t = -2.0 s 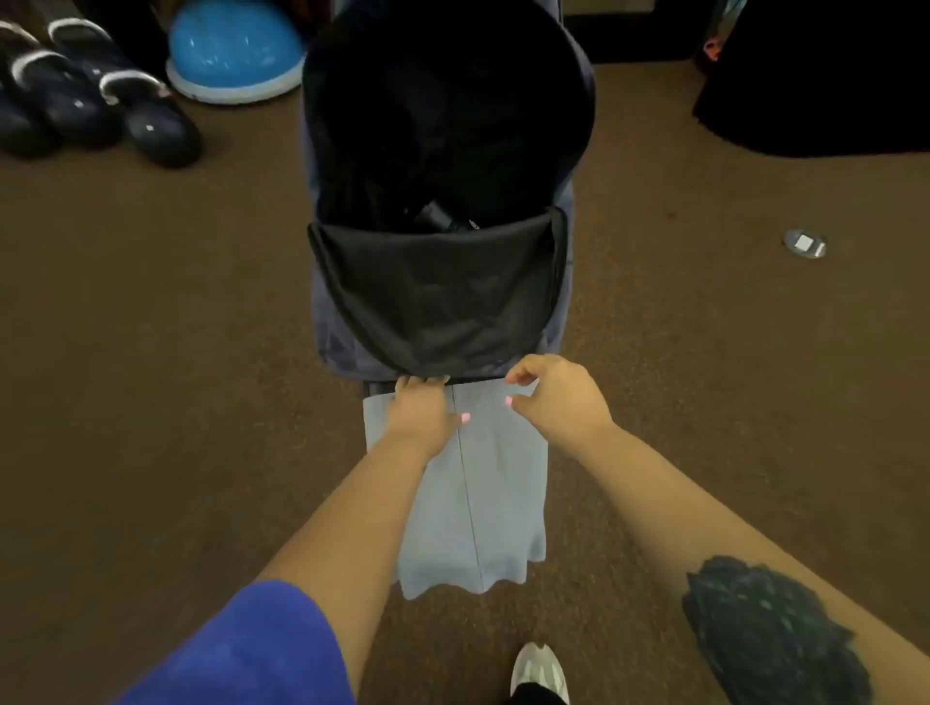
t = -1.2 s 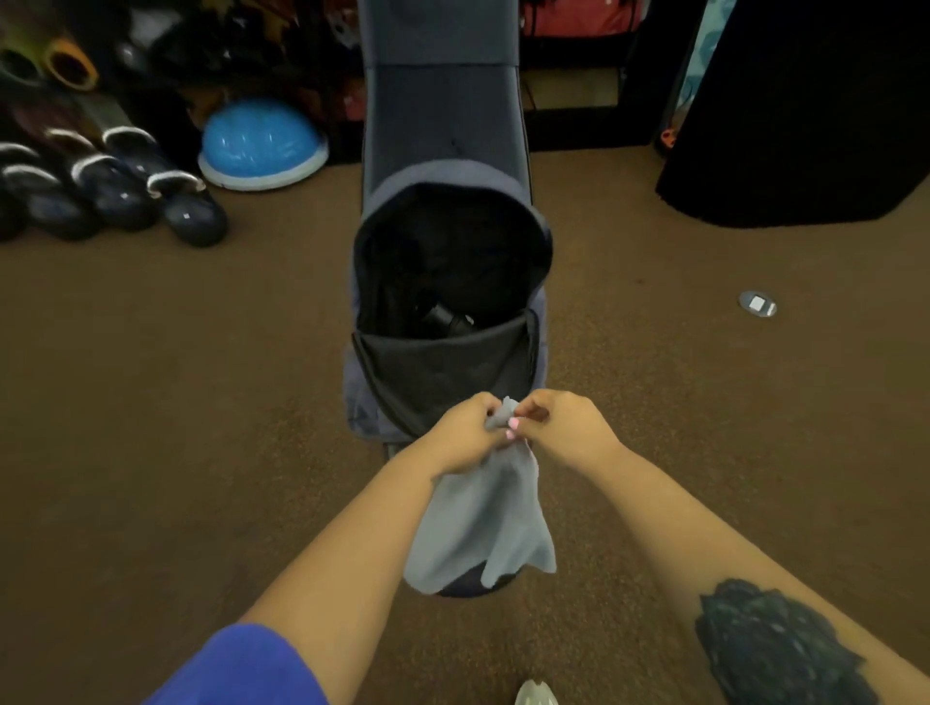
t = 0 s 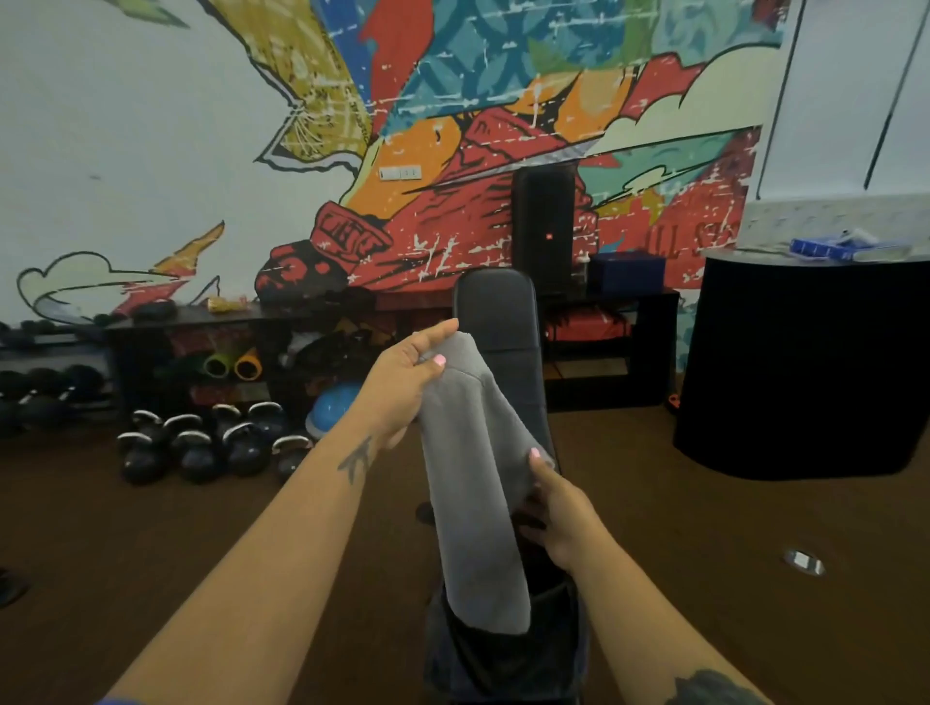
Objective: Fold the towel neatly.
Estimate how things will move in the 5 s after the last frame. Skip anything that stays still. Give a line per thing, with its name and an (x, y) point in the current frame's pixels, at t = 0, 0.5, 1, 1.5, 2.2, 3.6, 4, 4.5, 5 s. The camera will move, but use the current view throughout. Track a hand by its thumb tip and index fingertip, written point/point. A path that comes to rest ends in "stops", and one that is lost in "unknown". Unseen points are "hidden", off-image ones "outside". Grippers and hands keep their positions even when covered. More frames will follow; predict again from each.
gray towel: (477, 472) (469, 475) (471, 517) (474, 493) (449, 512) (502, 475) (498, 469) (505, 479) (506, 481)
left hand: (441, 358)/(456, 322) (399, 408)/(395, 369) (398, 423)/(399, 388) (399, 422)/(394, 412) (485, 410)/(462, 387) (402, 423)/(401, 413) (389, 407)/(396, 404) (400, 417)/(397, 398) (386, 400)/(401, 393)
right hand: (525, 453)/(521, 474) (557, 426)/(553, 431) (551, 456)/(545, 427) (565, 417)/(568, 408) (465, 446)/(468, 406) (566, 374)/(569, 371) (577, 365)/(575, 369) (587, 367)/(580, 372) (603, 366)/(593, 367)

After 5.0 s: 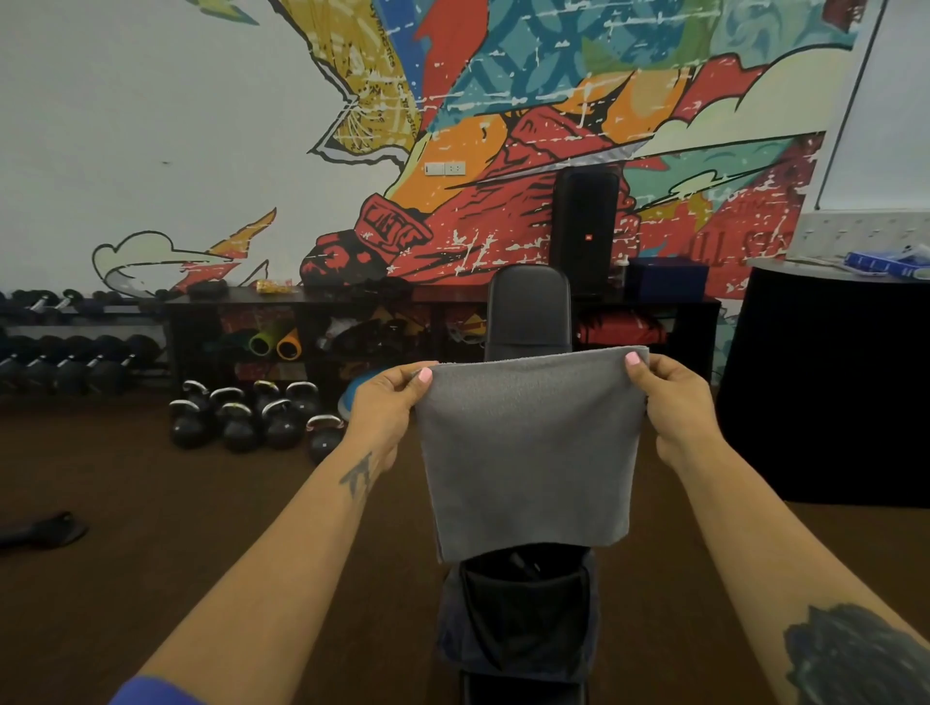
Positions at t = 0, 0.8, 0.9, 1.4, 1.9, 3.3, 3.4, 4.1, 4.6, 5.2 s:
gray towel: (529, 454) (545, 479) (547, 478) (533, 475) (539, 494) (506, 458) (503, 469) (492, 473) (521, 439) (515, 391)
left hand: (426, 372)/(439, 367) (528, 385)/(534, 377) (532, 394)/(538, 373) (522, 375)/(524, 376) (529, 370)/(525, 374) (498, 380)/(490, 337) (501, 384)/(492, 343) (483, 419)/(482, 408) (498, 468)/(499, 447) (417, 401)/(421, 400)
right hand: (628, 355)/(619, 356) (538, 368)/(544, 373) (539, 365)/(541, 366) (536, 374)/(535, 371) (521, 388)/(518, 370) (525, 385)/(519, 385) (509, 398)/(497, 403) (505, 398)/(488, 402) (525, 337)/(475, 349) (593, 337)/(570, 316)

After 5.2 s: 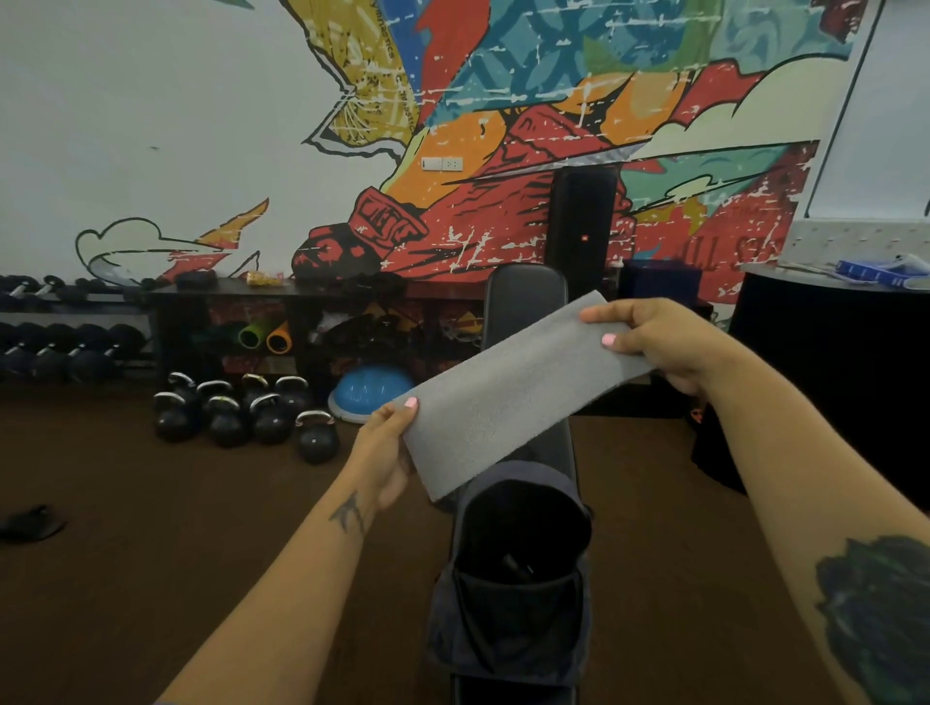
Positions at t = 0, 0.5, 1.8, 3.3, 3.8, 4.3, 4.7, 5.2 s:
gray towel: (520, 394) (528, 425) (523, 416) (539, 440) (528, 463) (523, 432) (519, 440) (504, 517)
left hand: (418, 402)/(421, 401) (449, 437)/(460, 420) (513, 352)/(473, 370) (507, 398)/(500, 377) (539, 409)/(533, 409) (500, 380)/(512, 391) (488, 402)/(486, 402) (464, 488)/(470, 486)
right hand: (602, 341)/(579, 319) (618, 379)/(599, 359) (501, 435)/(516, 336) (565, 392)/(572, 379) (532, 425)/(541, 399) (560, 389)/(553, 386) (536, 419)/(533, 413) (520, 506)/(523, 491)

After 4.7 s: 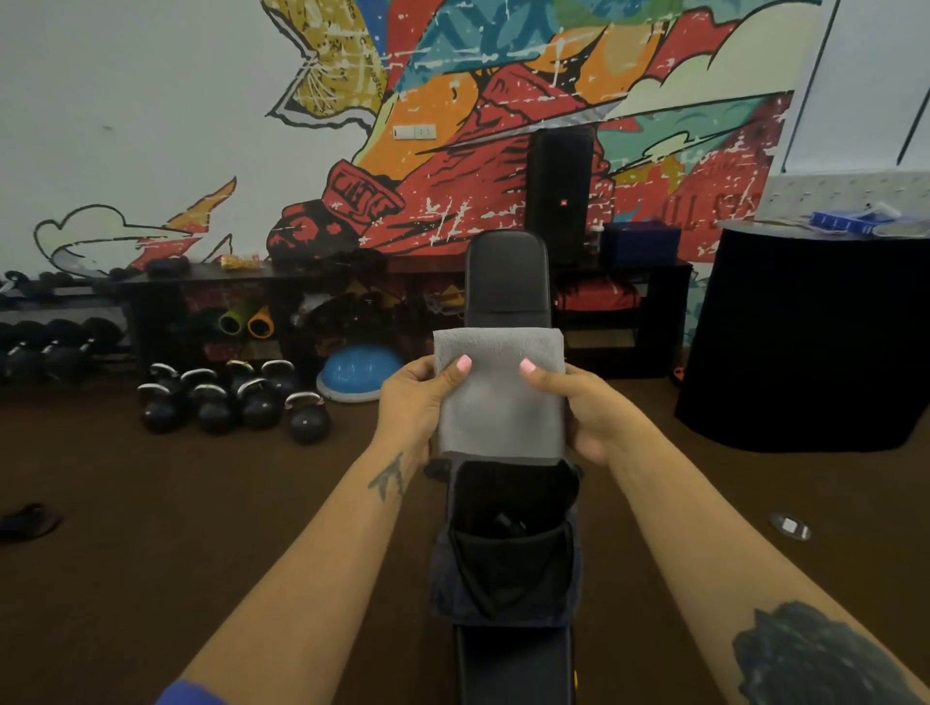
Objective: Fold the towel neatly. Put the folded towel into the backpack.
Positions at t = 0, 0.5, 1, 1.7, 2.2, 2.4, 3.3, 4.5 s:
gray towel: (500, 394) (490, 468) (516, 440) (557, 458) (544, 464) (533, 479) (527, 460) (494, 522)
blue-gray JanSport backpack: (509, 535) (509, 535) (509, 535) (509, 535) (509, 535) (509, 535) (507, 519) (524, 524)
left hand: (469, 360)/(466, 360) (450, 444)/(456, 442) (499, 432)/(495, 431) (539, 467)/(534, 470) (498, 492)/(491, 479) (505, 504)/(498, 491) (497, 533)/(507, 503) (507, 562)/(511, 532)
right hand: (515, 372)/(512, 367) (504, 456)/(508, 443) (557, 398)/(528, 417) (561, 458)/(561, 448) (552, 464)/(557, 464) (540, 477)/(536, 475) (550, 459)/(542, 461) (503, 515)/(502, 517)

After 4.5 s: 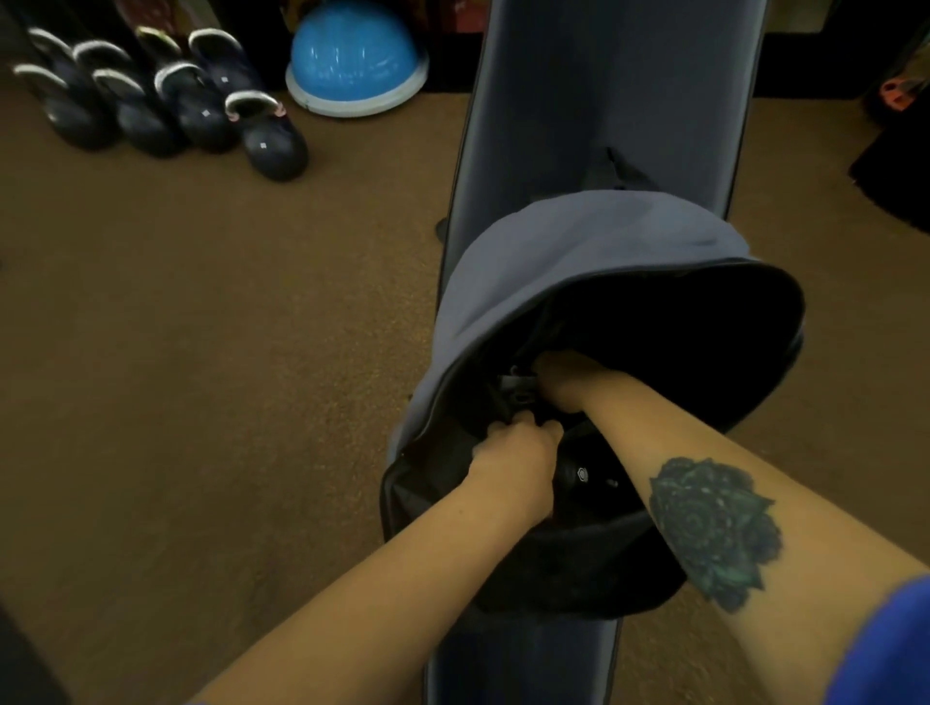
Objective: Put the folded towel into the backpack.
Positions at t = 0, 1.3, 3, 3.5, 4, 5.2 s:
patterned pouch with brown trim: (521, 468) (521, 468) (521, 468) (507, 485) (585, 395) (589, 405)
left hand: (533, 498)/(550, 427) (573, 406)/(573, 357) unknown
right hand: (539, 379)/(536, 375) (535, 427)/(560, 344) (569, 395)/(553, 354) (538, 449)/(530, 440) (607, 410)/(606, 388) (607, 423)/(615, 396)

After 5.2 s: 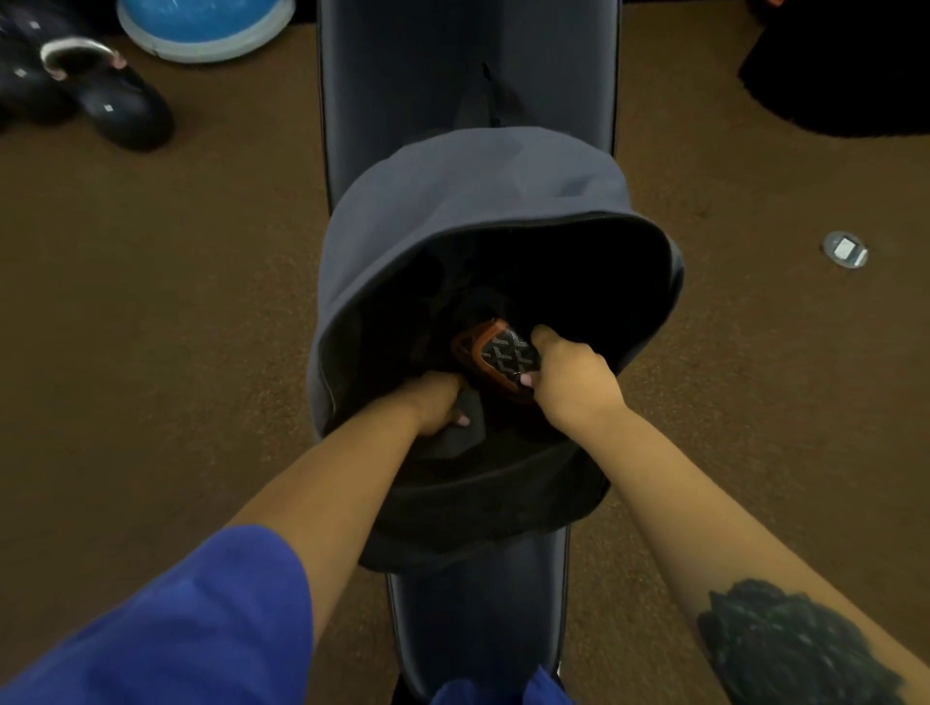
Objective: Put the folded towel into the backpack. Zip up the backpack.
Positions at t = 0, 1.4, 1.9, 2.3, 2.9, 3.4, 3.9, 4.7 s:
blue-gray JanSport backpack: (491, 353) (491, 353) (492, 343) (495, 337) (491, 355) (503, 378) (511, 443) (486, 386)
patterned pouch with brown trim: (501, 358) (484, 376) (420, 418) (403, 430) (438, 437) (438, 437) (438, 437) hidden
left hand: (467, 421)/(465, 389) (428, 442)/(416, 396) (472, 464)/(438, 442) (467, 467)/(448, 449) (433, 440)/(443, 426) (361, 477)/(287, 475) (354, 526)/(339, 516) (257, 423)/(307, 436)
right hand: (525, 370)/(530, 341) (511, 383)/(509, 344) (424, 411)/(415, 393) (434, 396)/(430, 373) (504, 387)/(506, 379) (576, 411)/(634, 390) (637, 473)/(662, 408) (535, 355)/(546, 340)

